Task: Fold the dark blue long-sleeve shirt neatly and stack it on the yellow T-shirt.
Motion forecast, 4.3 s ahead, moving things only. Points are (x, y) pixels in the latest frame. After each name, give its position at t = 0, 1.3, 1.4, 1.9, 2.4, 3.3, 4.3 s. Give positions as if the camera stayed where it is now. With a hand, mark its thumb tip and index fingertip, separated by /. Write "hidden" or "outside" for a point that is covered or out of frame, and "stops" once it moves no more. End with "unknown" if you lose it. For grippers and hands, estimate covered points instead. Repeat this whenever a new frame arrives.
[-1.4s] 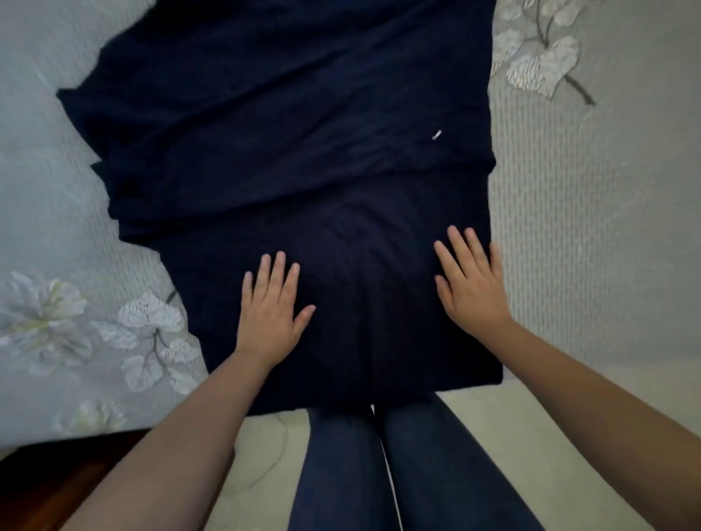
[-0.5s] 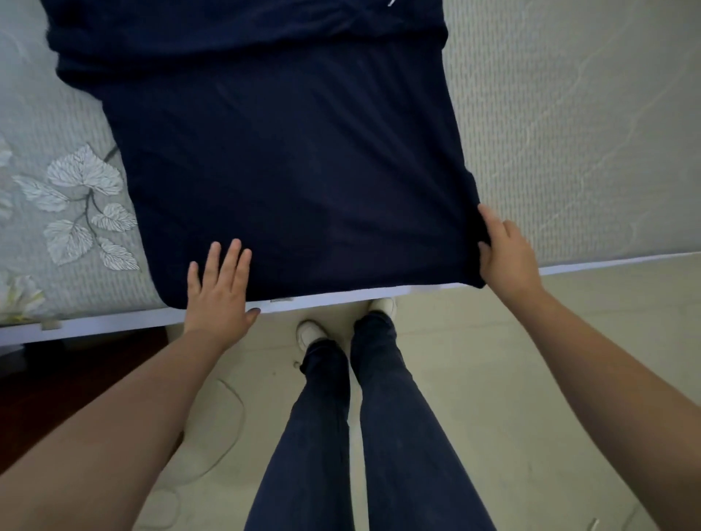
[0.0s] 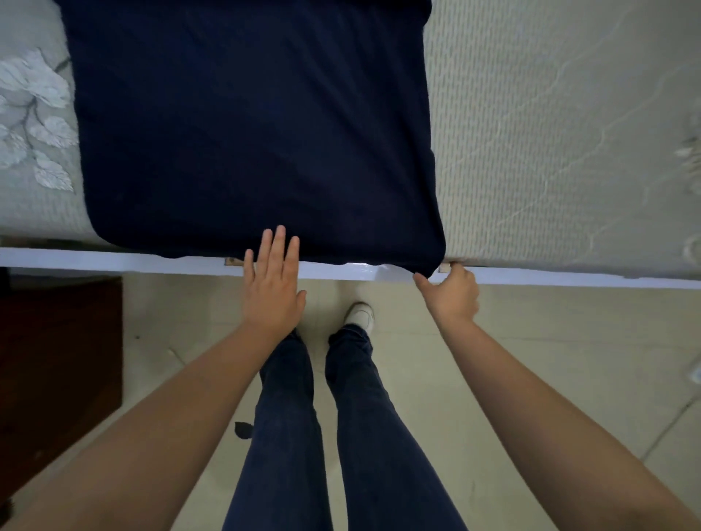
dark blue long-sleeve shirt: (257, 99) (240, 51) (228, 56) (233, 68) (235, 106) (218, 86) (245, 39)
left hand: (301, 285)/(288, 230) (307, 296)/(286, 255) (319, 289)/(297, 263) (218, 276)/(230, 251) (99, 324)/(123, 310) outside (144, 5)/outside
right hand: (417, 274)/(442, 273) (367, 171)/(363, 163) (377, 187)/(374, 181) (432, 225)/(422, 212) (417, 311)/(391, 283) (436, 67)/(431, 64) outside

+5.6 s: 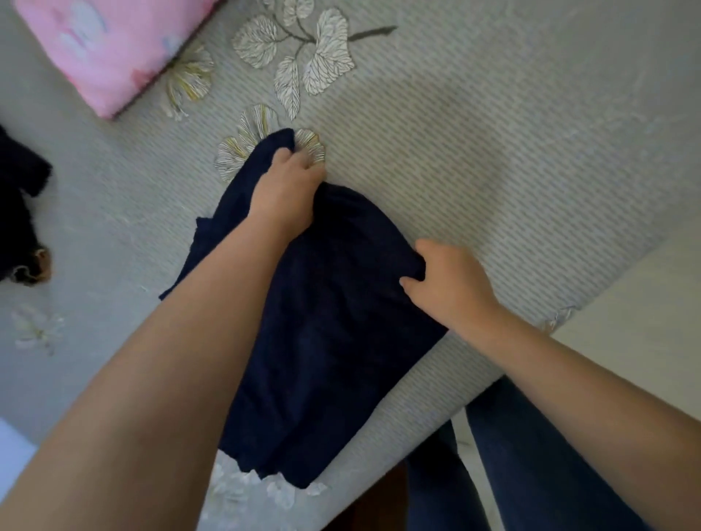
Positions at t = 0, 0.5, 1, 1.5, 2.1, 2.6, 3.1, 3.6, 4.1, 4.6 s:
dark blue long-sleeve shirt: (323, 312) (223, 412) (221, 397) (202, 417) hidden hidden hidden hidden hidden hidden
left hand: (299, 192)/(310, 178) (154, 331)/(177, 323) (175, 425)/(183, 405) (188, 407)/(202, 383) unknown
right hand: (399, 270)/(420, 278) (300, 452)/(294, 457) (259, 495)/(277, 441) (305, 467)/(282, 440) unknown

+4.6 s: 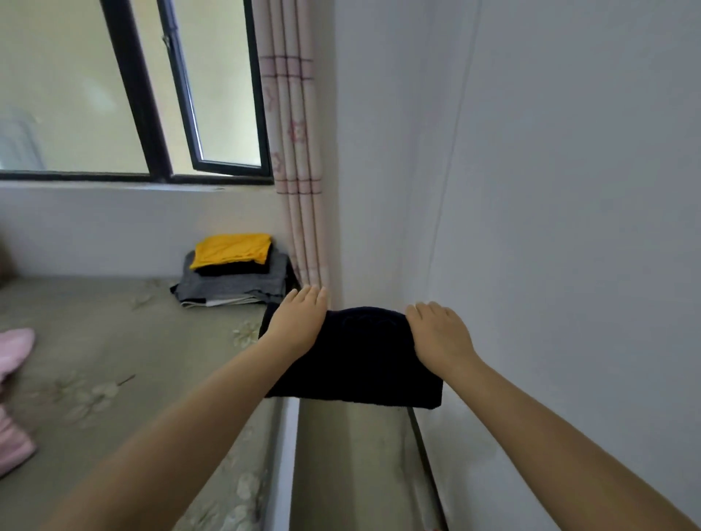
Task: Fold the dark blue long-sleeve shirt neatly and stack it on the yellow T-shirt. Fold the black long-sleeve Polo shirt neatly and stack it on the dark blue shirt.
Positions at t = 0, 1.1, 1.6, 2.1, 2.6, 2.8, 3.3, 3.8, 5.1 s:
dark blue long-sleeve shirt: (356, 357) (229, 218) (231, 228) (230, 231) hidden hidden hidden hidden hidden
left hand: (313, 310)/(324, 277) (204, 204)/(203, 192) (210, 255)/(217, 245) (203, 263)/(197, 260) (187, 355)/(156, 363) (241, 449)/(209, 479) unknown
right hand: (417, 336)/(414, 324) (251, 203)/(242, 195) (245, 251)/(237, 245) (225, 253)/(217, 248) (187, 329)/(164, 326) (222, 421)/(186, 436) outside unknown

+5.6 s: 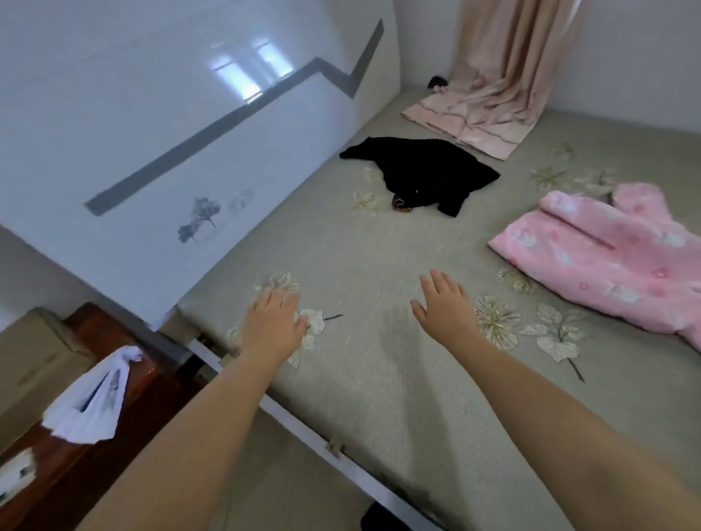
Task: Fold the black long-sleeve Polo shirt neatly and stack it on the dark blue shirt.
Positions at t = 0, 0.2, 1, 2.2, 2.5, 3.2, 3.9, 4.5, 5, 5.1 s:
black long-sleeve polo shirt: (425, 171) (425, 171) (425, 175) (419, 265) (438, 289) (436, 323) (470, 334) (484, 341) stops
left hand: (305, 311)/(293, 286) (312, 264)/(304, 250) (347, 244)/(342, 242) (413, 343)/(431, 330) (407, 343)/(419, 328) (394, 359)/(411, 343) (428, 322)/(439, 308) (504, 308)/(519, 304) (461, 302)/(457, 306) (469, 291)/(466, 296)
right hand: (413, 298)/(422, 271) (396, 253)/(408, 234) (398, 208)/(402, 203) (496, 495)/(497, 503) (457, 398)/(459, 395) (466, 439)/(467, 450) (521, 405)/(534, 416) (522, 409)/(521, 409) (520, 392)/(516, 397) (534, 389)/(529, 397)

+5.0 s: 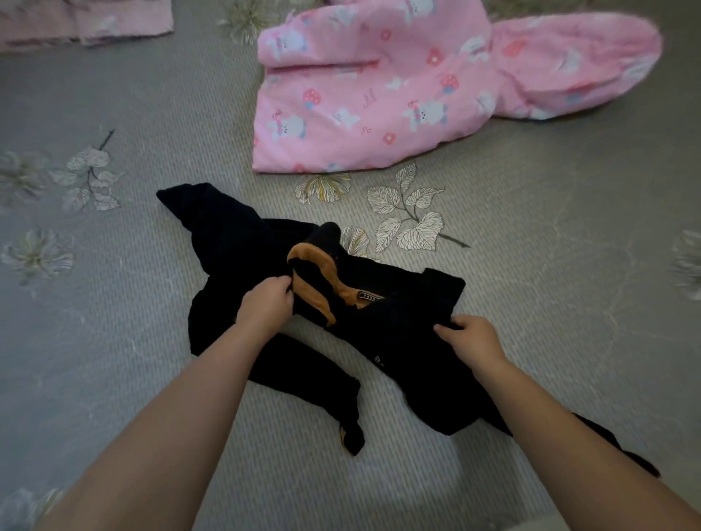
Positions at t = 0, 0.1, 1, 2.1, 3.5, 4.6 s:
black long-sleeve polo shirt: (350, 307) (354, 305) hidden outside (189, 394) (176, 434)
left hand: (288, 284)/(289, 290) (281, 270)/(285, 277) unknown
right hand: (433, 324)/(433, 330) (444, 313)/(446, 325) unknown

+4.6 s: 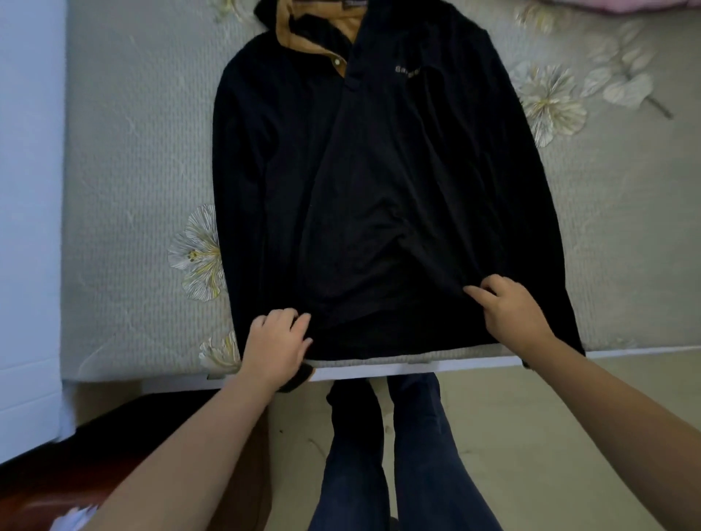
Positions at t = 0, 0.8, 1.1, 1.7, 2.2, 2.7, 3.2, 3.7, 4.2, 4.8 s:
black long-sleeve polo shirt: (383, 192) (367, 224) (370, 215) (389, 199) (399, 212) (406, 188) (398, 185) (392, 187) (385, 187) (388, 176)
left hand: (295, 361)/(296, 332) (233, 319)/(223, 309) (215, 304)/(223, 316) (340, 75)/(352, 64) (296, 159)/(295, 142) (298, 106)/(300, 100) (236, 90)/(234, 97) (265, 109)/(259, 104) (220, 191)/(236, 176) (249, 98)/(254, 109)
right hand: (501, 315)/(477, 293) (402, 332)/(421, 316) (349, 309)/(343, 279) (431, 254)/(426, 246) (405, 220)/(410, 164) (498, 192)/(499, 188) (506, 159)/(498, 153) (474, 135)/(488, 114) (487, 116)/(471, 119) (507, 104)/(487, 97)

